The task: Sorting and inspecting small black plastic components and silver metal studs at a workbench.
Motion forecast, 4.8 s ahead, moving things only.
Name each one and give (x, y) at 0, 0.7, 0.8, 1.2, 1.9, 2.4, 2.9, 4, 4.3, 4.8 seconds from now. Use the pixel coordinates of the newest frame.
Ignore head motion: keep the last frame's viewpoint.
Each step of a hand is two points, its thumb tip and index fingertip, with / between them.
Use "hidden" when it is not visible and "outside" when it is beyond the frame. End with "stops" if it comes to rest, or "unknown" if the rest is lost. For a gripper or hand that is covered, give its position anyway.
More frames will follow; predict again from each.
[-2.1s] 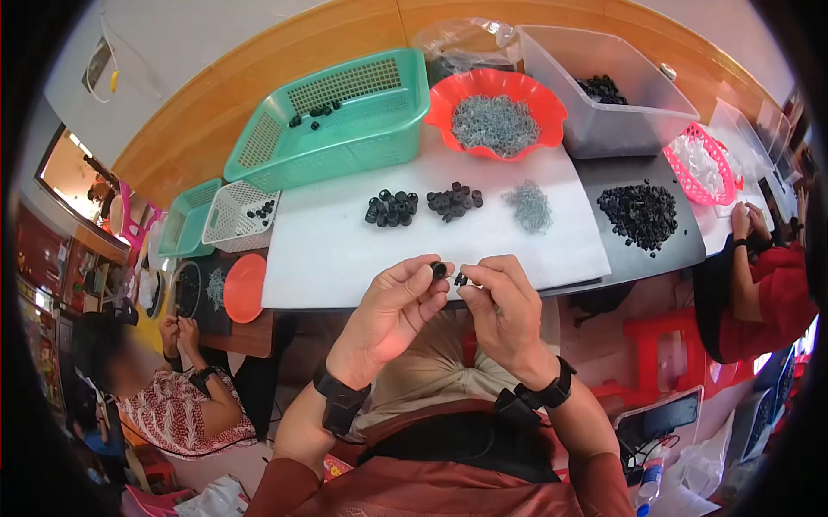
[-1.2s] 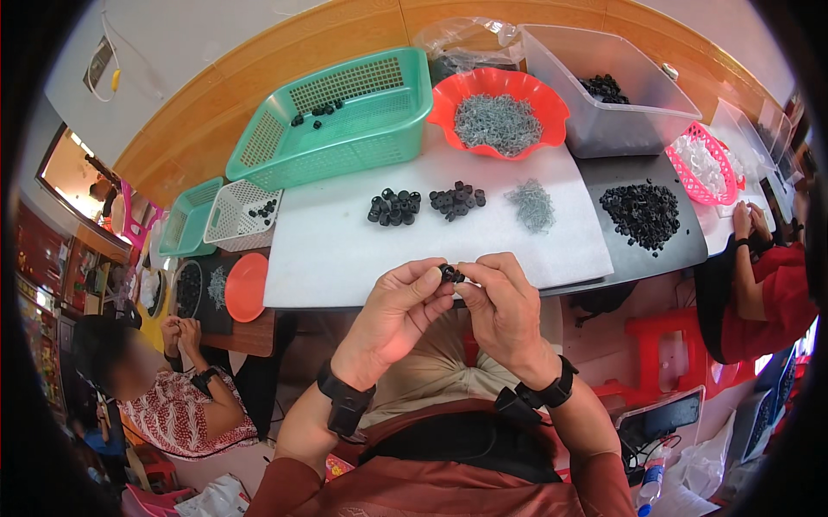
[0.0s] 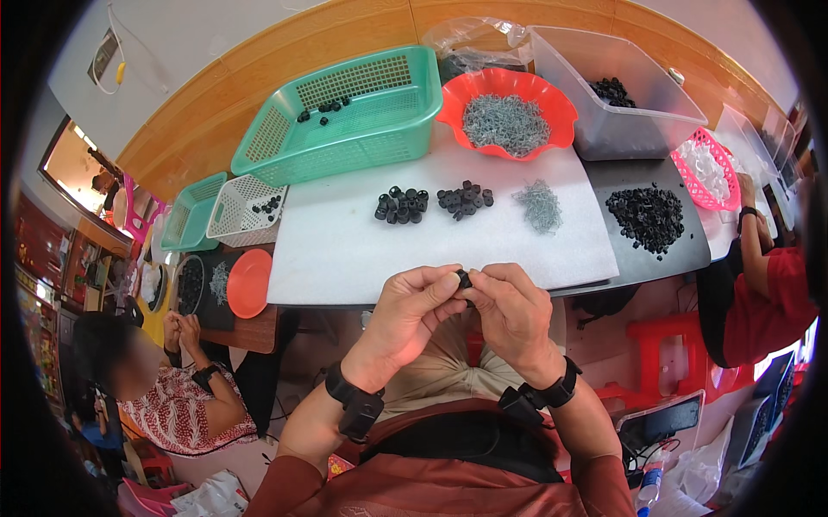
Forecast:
black plastic cap: (462, 278) (468, 284) (468, 284) (474, 291) (481, 310) (440, 253) hidden hidden hidden hidden
left hand: (448, 278)/(459, 271) (454, 288)/(465, 279) (456, 289)/(466, 280) (462, 297)/(472, 287) (473, 309)/(468, 291) (439, 260)/(430, 248) (357, 188)/(347, 173) (389, 229)/(382, 214) (389, 230)/(384, 218) (389, 231)/(380, 221)
right hand: (469, 291)/(476, 275) (477, 293)/(479, 276) (477, 294)/(479, 277) (476, 299)/(483, 285) (477, 319)/(472, 301) (477, 315)/(483, 280) (487, 317)/(492, 297) (495, 300)/(496, 289) (498, 299)/(498, 288) (499, 281)/(498, 272)

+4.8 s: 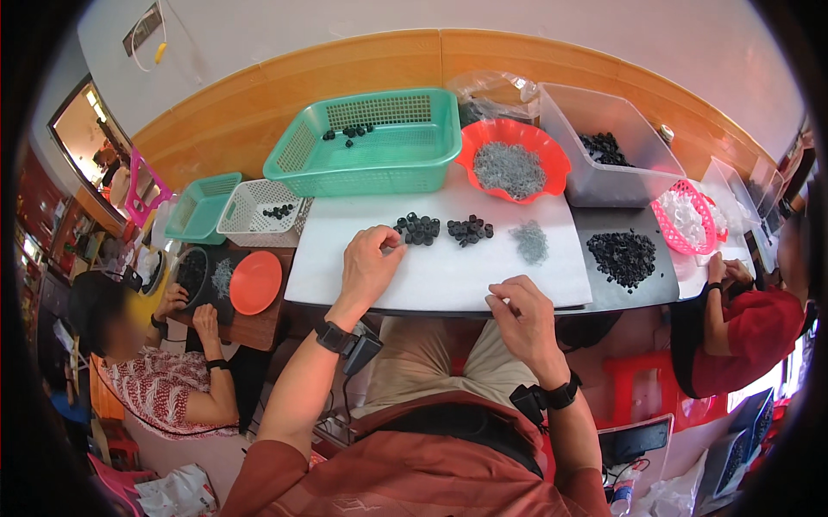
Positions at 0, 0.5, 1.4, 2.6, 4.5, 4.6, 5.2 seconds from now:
small black plastic insert: hidden hidden (466, 250) (463, 253) (473, 269) stops
small silver metal spring: hidden hidden hidden hidden (499, 275) (495, 275) (480, 277)
left hand: (402, 250)/(394, 241) (390, 245)/(381, 224) (389, 246)/(396, 228) (458, 265)/(460, 250) (472, 278)/(471, 257) stops
right hand: (493, 300)/(492, 292) (473, 259)/(466, 242) (468, 261)/(471, 252) (475, 260)/(475, 243) (510, 280)/(514, 272) (505, 280)/(510, 272) (487, 280)/(496, 271)

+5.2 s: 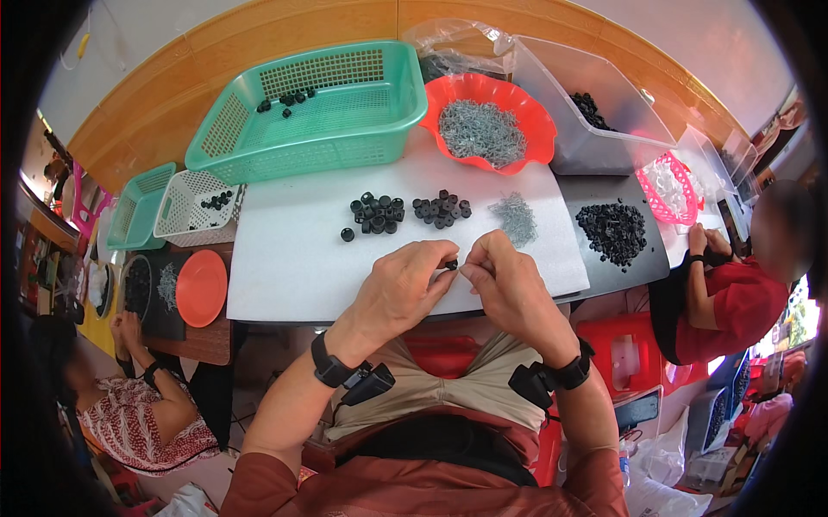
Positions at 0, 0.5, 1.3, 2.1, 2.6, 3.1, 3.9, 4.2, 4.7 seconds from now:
black plastic cap: (347, 234) (347, 234) (347, 234) (347, 234) (345, 236) (360, 248) (421, 264) stops
small black plastic insert: (452, 265) (448, 264) (461, 260) (464, 265) (474, 259) (473, 259) (475, 261) (469, 264) (447, 265)
left hand: (451, 274)/(452, 249) (449, 273)/(451, 251) (446, 264)/(455, 245) (439, 268)/(444, 252) (346, 245)/(338, 230) (361, 258)/(356, 245) (417, 270)/(414, 257) (406, 256)/(415, 249) (403, 254)/(413, 244)
right hand: (469, 271)/(479, 259) (460, 264)/(470, 255) (459, 271)/(464, 253) (463, 271)/(472, 256) (472, 266)/(478, 254) (473, 266)/(477, 253) (474, 269)/(478, 256) (468, 272)/(473, 257) (445, 275)/(455, 257)

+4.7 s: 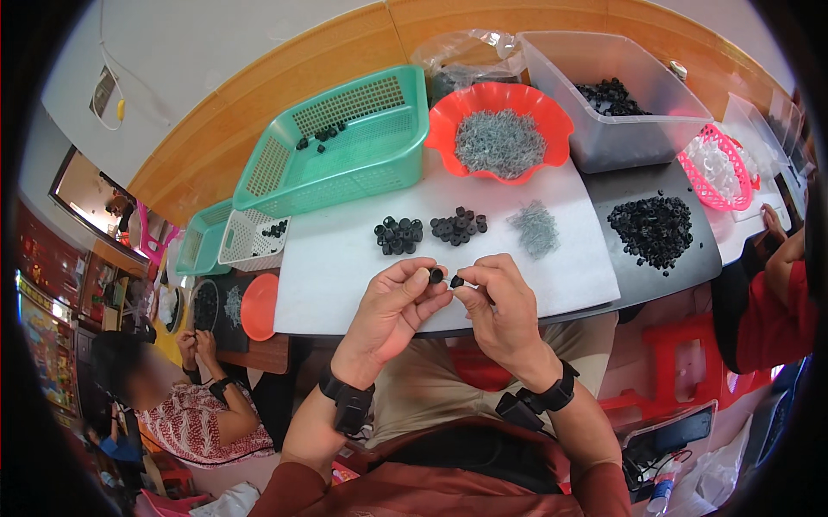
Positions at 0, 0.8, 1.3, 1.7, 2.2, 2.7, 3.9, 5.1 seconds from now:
black plastic cap: (436, 275) (443, 280) (446, 283) (447, 284) (451, 288) (453, 289) hidden hidden
left hand: (418, 273)/(429, 263) (429, 280)/(443, 269) (433, 282)/(446, 273) (435, 284)/(448, 275) (441, 287)/(454, 280) (443, 290)/(456, 285) (322, 174)/(314, 162) (394, 265)/(391, 250)

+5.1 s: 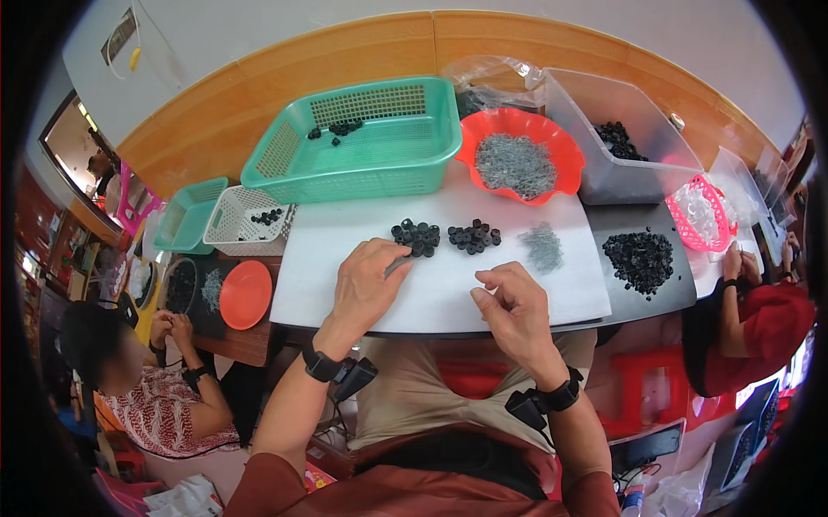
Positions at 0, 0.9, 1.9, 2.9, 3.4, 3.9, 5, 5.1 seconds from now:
small black plastic insert: hidden (496, 235) hidden (471, 303) (489, 289) (491, 285) (492, 296) (493, 298)
small silver metal spring: hidden hidden hidden hidden hidden (558, 271) (499, 299) (499, 299)
left hand: (406, 267)/(405, 251) (412, 271)/(410, 261) (412, 270)/(411, 258) (463, 303)/(466, 299) (484, 298)/(486, 289) (486, 294)/(488, 284) (484, 302)/(491, 291) (486, 302)/(493, 291)
right hand: (477, 296)/(479, 280) (499, 251)/(502, 244) (500, 261)/(501, 260) (519, 298)/(523, 286) (559, 271)/(559, 263) (560, 279)/(565, 272) (500, 305)/(503, 297) (499, 304)/(500, 295)

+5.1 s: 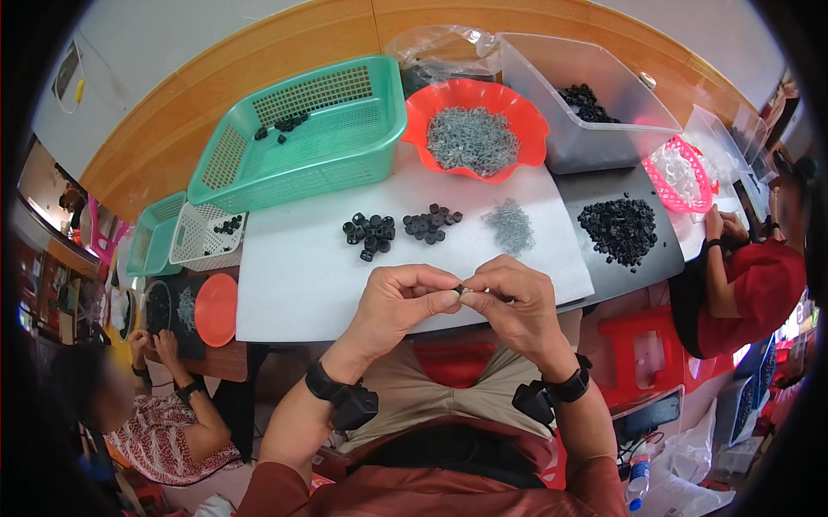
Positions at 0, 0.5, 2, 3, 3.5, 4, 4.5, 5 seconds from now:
small black plastic insert: (459, 290) (458, 287) (449, 277) (450, 285) (461, 277) stops
small silver metal spring: (466, 291) hidden hidden hidden (454, 271) stops
black plastic cap: (366, 255) (366, 255) (366, 255) (366, 255) (367, 255) (368, 256) (370, 271) (400, 277)
left hand: (451, 295)/(458, 282) (447, 287)/(452, 279) (434, 269)/(443, 264) (438, 273)/(440, 271) (402, 275)/(390, 262) (366, 266)/(361, 253) (369, 280)/(368, 264) (398, 285)/(402, 269)
right hand: (466, 297)/(466, 286) (455, 302)/(458, 270) (450, 284)/(455, 269) (447, 292)/(456, 274) (454, 286)/(468, 270) (462, 282)/(473, 266) (462, 283)/(473, 269) (459, 286)/(469, 271)

